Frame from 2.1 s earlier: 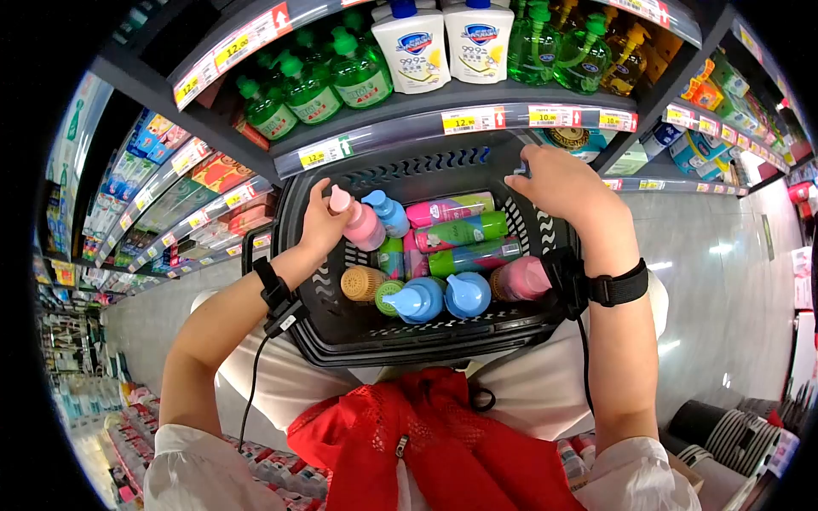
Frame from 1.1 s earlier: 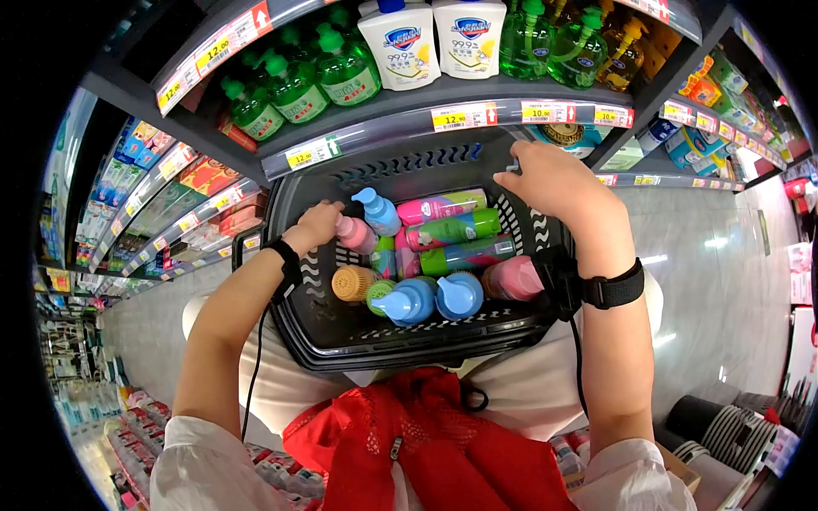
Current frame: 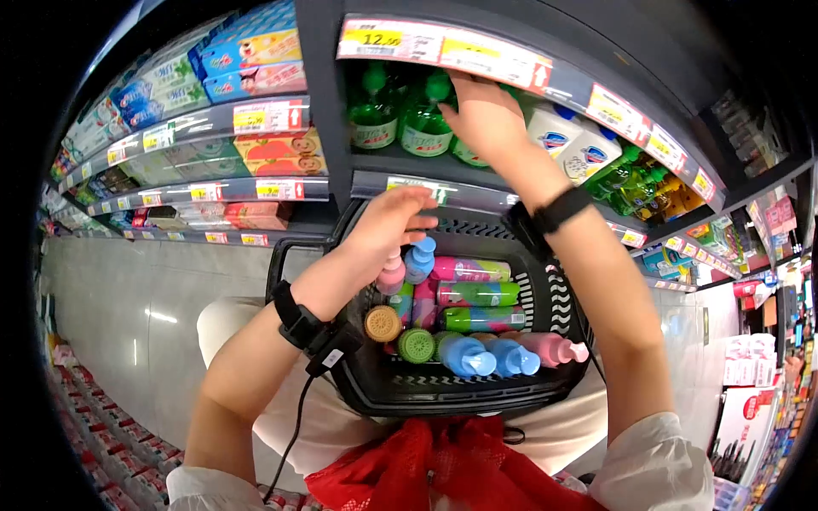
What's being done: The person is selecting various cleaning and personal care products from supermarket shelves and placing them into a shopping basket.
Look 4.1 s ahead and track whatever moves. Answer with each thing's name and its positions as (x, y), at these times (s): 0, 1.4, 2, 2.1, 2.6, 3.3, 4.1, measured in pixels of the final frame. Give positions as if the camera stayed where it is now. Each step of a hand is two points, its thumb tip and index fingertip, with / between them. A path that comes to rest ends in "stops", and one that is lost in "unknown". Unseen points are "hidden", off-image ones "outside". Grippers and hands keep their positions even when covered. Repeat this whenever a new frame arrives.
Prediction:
green hand soap bottle: (427, 123) (416, 303) (397, 295) (399, 296) (412, 302) stops
green hand soap bottle: (470, 149) (470, 149) (470, 149) (470, 149) (470, 149) (478, 136) (506, 168)
left hand: (421, 196)/(428, 191) (381, 164)/(395, 157) (397, 161)/(411, 156) (396, 163)/(411, 156) (382, 160)/(396, 152) (390, 166)/(401, 157) (384, 180)/(396, 172)
right hand: (447, 104)/(449, 64) (426, 305)/(424, 281) (416, 303)/(405, 300) (419, 299)/(411, 295) (434, 192)/(428, 171) (482, 100)/(502, 75) (526, 144)/(549, 130)

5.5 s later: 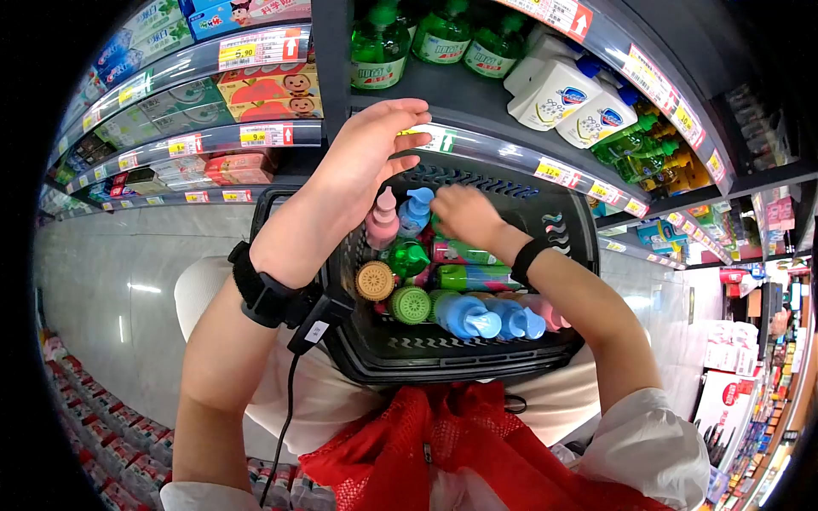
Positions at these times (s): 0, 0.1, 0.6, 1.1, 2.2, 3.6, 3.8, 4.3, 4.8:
green hand soap bottle: (408, 259) (408, 259) (406, 257) (463, 250) (491, 220) stops
green hand soap bottle: (378, 54) (378, 54) (378, 54) (378, 54) (378, 54) (381, 58) (400, 63) (488, 132) (452, 196)
left hand: (414, 110)/(424, 104) (417, 111)/(426, 104) (415, 113)/(425, 105) (417, 113)/(426, 108) (419, 116)/(427, 110) (445, 146)/(441, 136) (446, 183)/(449, 173) (461, 192)/(447, 149) (468, 197)/(463, 142)
right hand: (448, 217)/(449, 199) (434, 248)/(429, 228) (418, 260)/(411, 241) (490, 252)/(484, 228) (499, 217)/(504, 199) (376, 22)/(404, 15) (395, 25)/(426, 22) (493, 94)/(513, 76) (443, 178)/(465, 144)

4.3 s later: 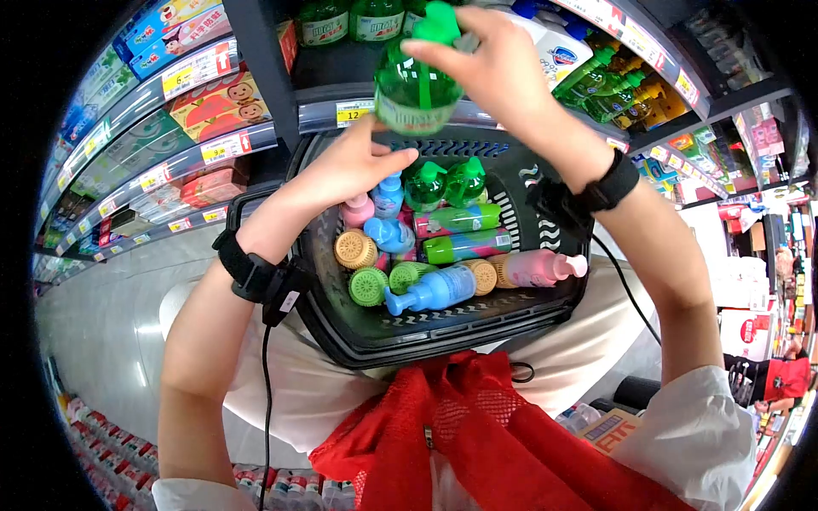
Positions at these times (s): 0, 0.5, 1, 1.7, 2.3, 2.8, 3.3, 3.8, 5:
green hand soap bottle: (418, 87) (397, 159) (380, 150) (504, 198) (499, 187) stops
pink pump bottle: (537, 268) (537, 268) (537, 268) (537, 268) (537, 268) (537, 268) (532, 266) (533, 246) (508, 229)
left hand: (411, 155)/(393, 118) (413, 156)/(401, 105) (408, 143)/(391, 102) (391, 132)/(379, 85) (387, 132)/(383, 100) (392, 135)/(384, 103) (390, 135)/(385, 101) (387, 135)/(382, 102) (394, 139)/(390, 106)
right hand: (409, 47)/(431, 27) (379, 141)/(396, 104) (370, 132)/(382, 94) (513, 185)/(521, 165) (515, 186)/(513, 171) (526, 179)/(516, 165) (550, 274)/(570, 259) (555, 229)/(559, 226) (441, 291)/(424, 270)

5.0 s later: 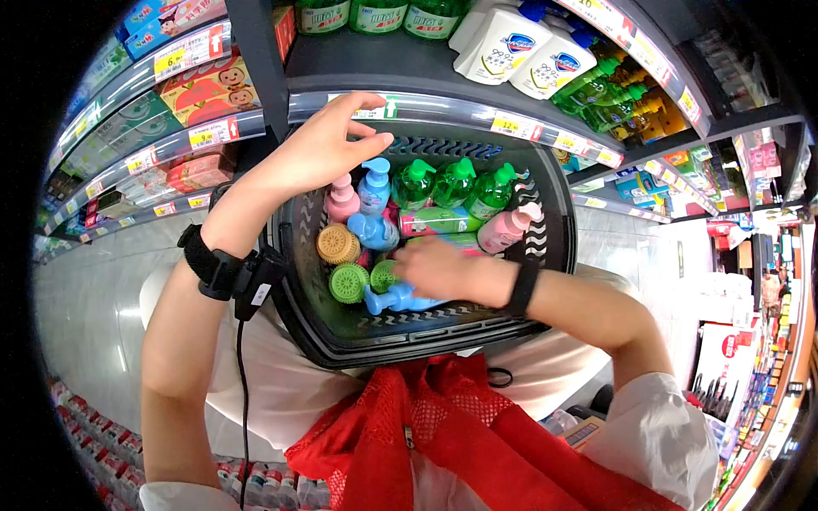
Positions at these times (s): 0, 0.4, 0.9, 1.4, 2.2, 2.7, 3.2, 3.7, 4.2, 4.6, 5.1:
blue pump bottle: (373, 230) (373, 230) (373, 230) (373, 230) (373, 230) (373, 230) (373, 230) (385, 232) (386, 231) (450, 235) (477, 220)
blue pump bottle: (401, 299) (398, 302) (453, 226) (466, 221) (460, 225) (459, 227) (457, 226) (467, 219) (499, 227) (493, 228) (488, 226)
left hand: (384, 135)/(383, 100) (370, 133)/(368, 98) (379, 133)/(377, 97) (383, 135)/(380, 101) (378, 135)/(375, 101) (379, 138)/(376, 101) (379, 140)/(378, 104) (385, 234)/(381, 212) (362, 231)/(363, 212) (426, 222)/(422, 204) (463, 192)/(444, 183)
right hand: (422, 293)/(407, 271) (391, 304)/(387, 285) (464, 226)/(470, 206) (489, 220)/(496, 197) (485, 226)/(477, 214) (483, 248)/(475, 218) (484, 247)/(477, 222) (484, 220)/(485, 202) (497, 218)/(500, 207) (495, 191)/(488, 184) (485, 187)/(483, 172)

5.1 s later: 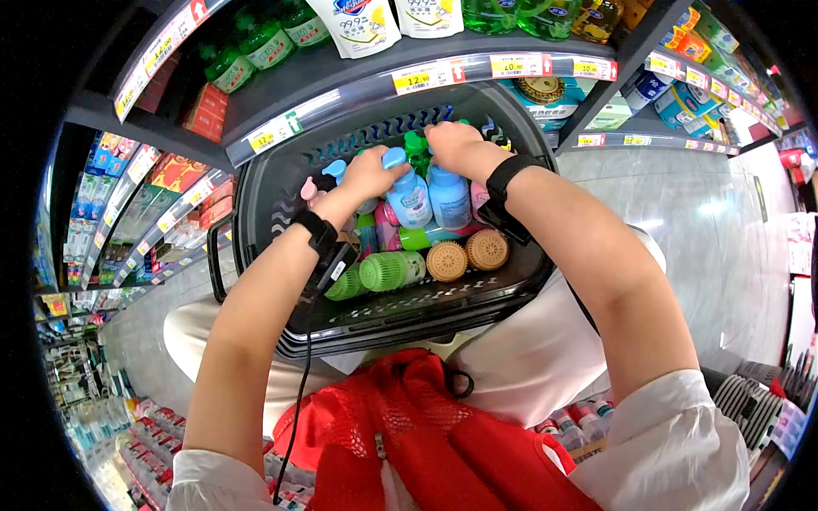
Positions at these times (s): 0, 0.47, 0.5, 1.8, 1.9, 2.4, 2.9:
pink pump bottle: (479, 198) (479, 198) (479, 198) (483, 188) (482, 188) (484, 193) (477, 181)
blue pump bottle: (408, 195) (409, 203) (409, 204) (367, 189) stops
left hand: (409, 167)/(394, 164) (402, 171)/(380, 148) (402, 172)/(379, 147) (445, 222)/(437, 204) (452, 219)/(445, 200) (422, 144)/(423, 125) outside
right hand: (438, 153)/(434, 138) (434, 147)/(430, 136) (434, 146)/(430, 135) (490, 143)/(498, 125) (496, 154)/(502, 144) (474, 157)/(491, 158) (479, 145)/(512, 142)

